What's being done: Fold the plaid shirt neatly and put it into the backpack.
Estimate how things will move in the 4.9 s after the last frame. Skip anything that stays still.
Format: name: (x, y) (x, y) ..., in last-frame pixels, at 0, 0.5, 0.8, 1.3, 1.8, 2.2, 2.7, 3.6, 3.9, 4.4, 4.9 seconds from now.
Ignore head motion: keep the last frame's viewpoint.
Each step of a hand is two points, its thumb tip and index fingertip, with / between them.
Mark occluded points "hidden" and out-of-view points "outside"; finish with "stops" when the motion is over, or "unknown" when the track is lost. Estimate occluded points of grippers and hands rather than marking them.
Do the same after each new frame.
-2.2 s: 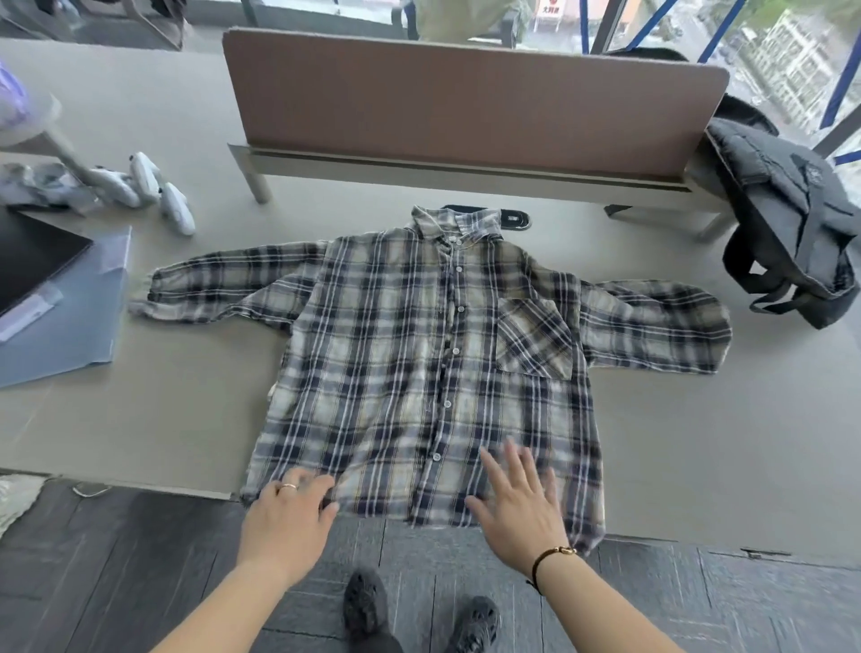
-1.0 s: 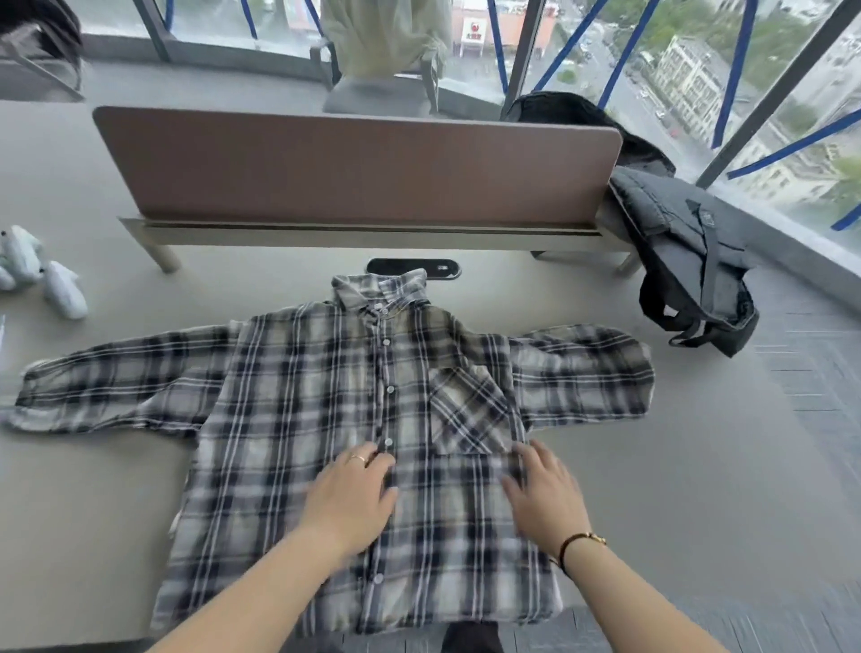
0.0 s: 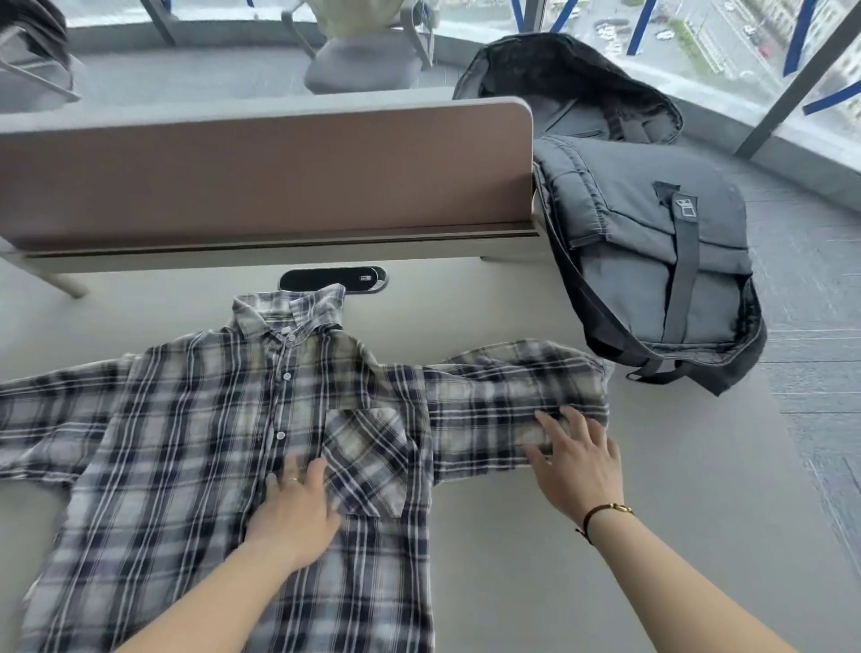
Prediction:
plaid shirt: (258, 478) (257, 479) (260, 477) (272, 484) (270, 481) (268, 485) (259, 499) stops
left hand: (335, 502)/(319, 452) (402, 457)/(398, 415) (447, 436)/(447, 395) (453, 458)/(452, 415) (420, 480)/(415, 443) (367, 457)/(349, 422) (296, 418)/(278, 413) (289, 463)/(264, 430) (266, 469)/(254, 452) (269, 545)/(258, 509) (253, 552)/(254, 512)
right hand: (529, 441)/(541, 410) (569, 420)/(576, 422) (614, 422)/(600, 417) (664, 462)/(676, 453) (669, 451)/(678, 459) (670, 455)/(676, 465) (514, 456)/(540, 418) (399, 440)/(430, 399) (402, 435)/(430, 392) (354, 505)/(388, 459) (319, 563)/(360, 502)

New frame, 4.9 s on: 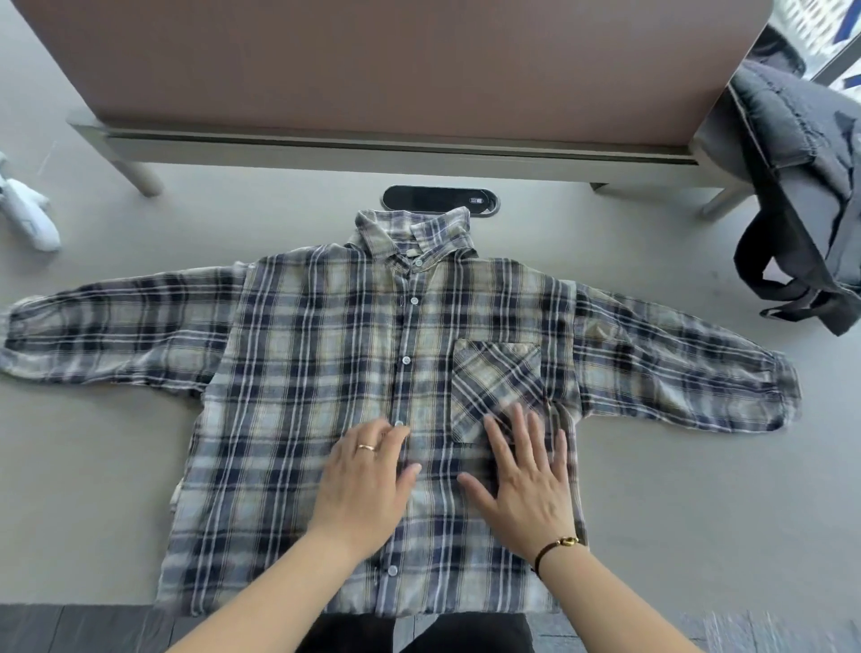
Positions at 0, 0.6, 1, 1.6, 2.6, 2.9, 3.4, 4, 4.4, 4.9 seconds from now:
plaid shirt: (393, 415) (393, 415) (393, 415) (418, 417) (391, 417) (396, 423) (394, 432) stops
left hand: (415, 460)/(400, 424) (441, 517)/(420, 424) (557, 445)/(527, 380) (600, 427)/(580, 366) (387, 310)/(391, 307) (336, 322)/(336, 324) (433, 360)/(426, 315) (401, 383)/(396, 337) (230, 401)/(217, 362) (43, 353)/(5, 335)
right hand: (466, 474)/(496, 420) (502, 506)/(514, 454) (723, 414)/(725, 396) (784, 368)/(788, 368) (465, 341)/(479, 321) (503, 384)/(531, 348) (472, 334)/(497, 296) (463, 346)/(494, 302) (347, 354)/(371, 303) (118, 386)/(138, 333)

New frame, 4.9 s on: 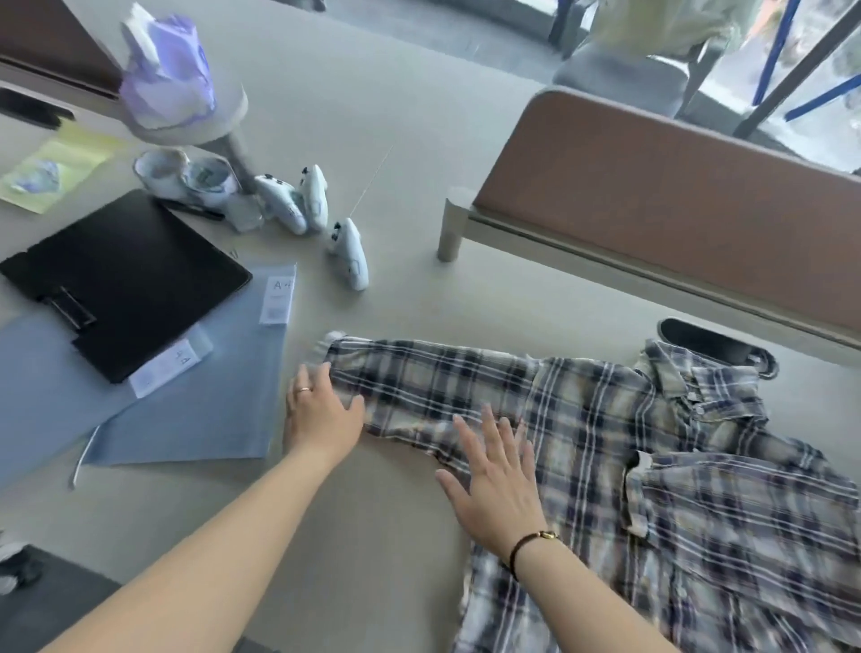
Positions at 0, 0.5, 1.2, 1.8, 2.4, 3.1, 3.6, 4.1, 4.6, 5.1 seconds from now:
plaid shirt: (626, 559) (642, 565) (631, 574) (606, 566) (618, 587) (600, 460) (595, 476) stops
left hand: (356, 397)/(321, 365) (339, 386)/(329, 392) (713, 569)/(709, 489) (622, 535)/(595, 468) (571, 573)/(547, 505) (553, 441)/(541, 390) (469, 567)/(464, 504) outside/(572, 636) outside outside
right hand: (442, 466)/(459, 413) (430, 443)/(447, 418) (693, 473)/(684, 467) (762, 496)/(766, 524) (649, 534)/(689, 492) (655, 527)/(682, 480) outside/(718, 647) outside outside outside

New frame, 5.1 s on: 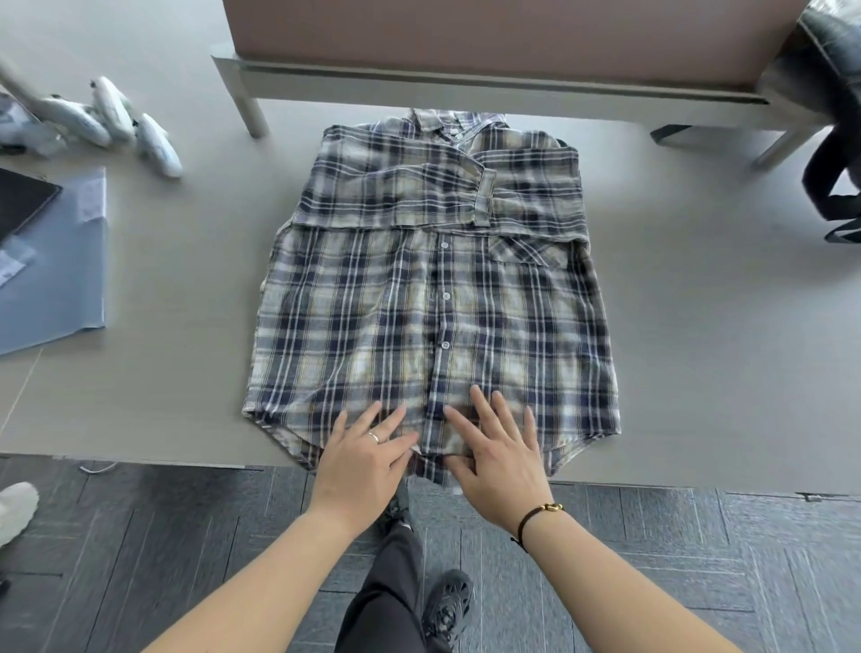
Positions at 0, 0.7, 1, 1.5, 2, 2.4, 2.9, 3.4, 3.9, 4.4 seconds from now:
plaid shirt: (436, 279) (436, 279) (436, 279) (436, 279) (436, 279) (442, 322) (446, 308) (439, 268) (440, 270) (453, 267)
left hand: (410, 453)/(413, 446) (386, 511)/(397, 425) (311, 486)/(372, 420) (301, 486)/(362, 417) (333, 492)/(364, 448) (357, 494)/(363, 500) (356, 251)/(385, 250) (409, 289)/(399, 249) (403, 297)/(390, 253) (447, 281)/(405, 257)
right hand: (449, 450)/(449, 401) (464, 510)/(469, 427) (506, 487)/(475, 432) (503, 494)/(477, 433) (519, 468)/(483, 430) (530, 480)/(514, 484) (544, 257)/(524, 268) (471, 290)/(493, 254) (501, 291)/(511, 253) (531, 283)/(540, 249)

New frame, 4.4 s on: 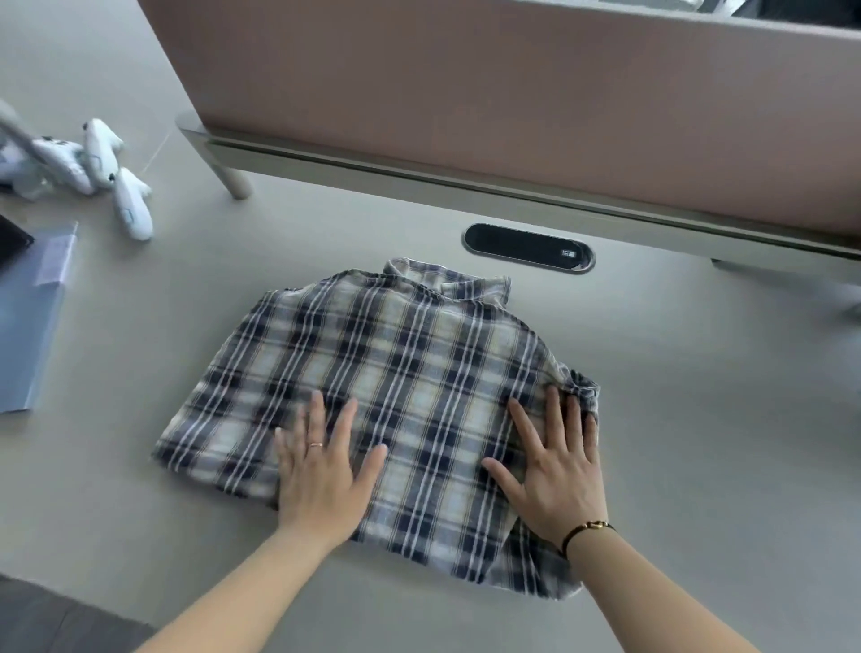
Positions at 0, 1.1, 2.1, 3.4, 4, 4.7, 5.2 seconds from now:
plaid shirt: (397, 417) (427, 457) (427, 454) (448, 502) (405, 389) (401, 391) (417, 407)
left hand: (380, 443)/(346, 392) outside/(411, 576) outside/(374, 626) outside (384, 414)/(369, 381) (401, 432)/(367, 381) (433, 453)/(377, 412)
right hand: (490, 453)/(519, 398) outside/(469, 597) outside/(481, 555) (550, 576)/(558, 616) (404, 401)/(413, 357) (406, 436)/(423, 374) (525, 393)/(528, 345)

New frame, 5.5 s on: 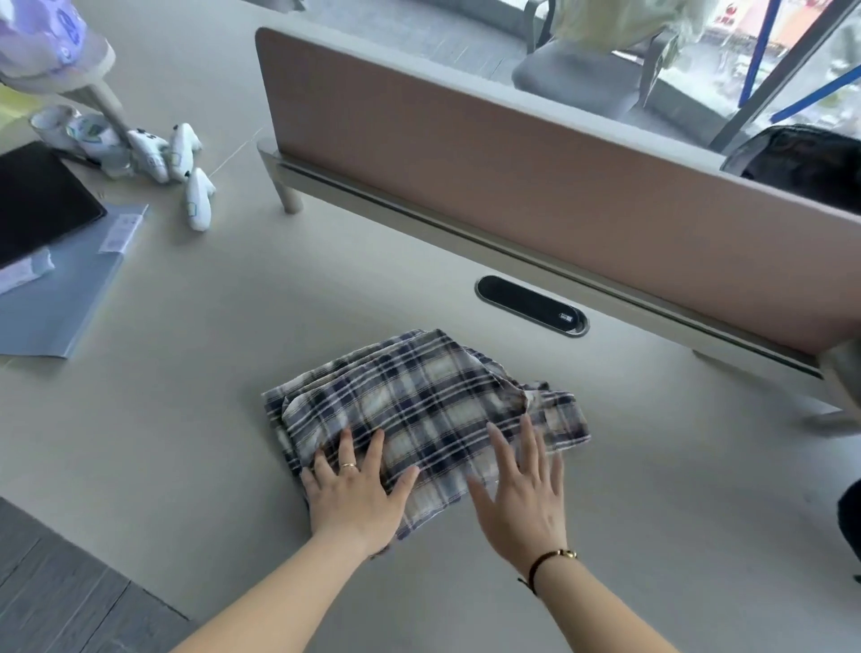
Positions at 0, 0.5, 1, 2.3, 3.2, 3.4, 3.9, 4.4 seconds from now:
plaid shirt: (410, 428) (441, 475) (438, 474) (492, 645) outside outside hidden outside
left hand: (412, 467)/(375, 427) (393, 466)/(367, 428) (396, 431)/(384, 374) (407, 607)/(422, 521) outside outside unknown
right hand: (470, 469)/(494, 420) (506, 480)/(539, 444) (486, 476)/(508, 433) (583, 638)/(602, 525) outside unknown

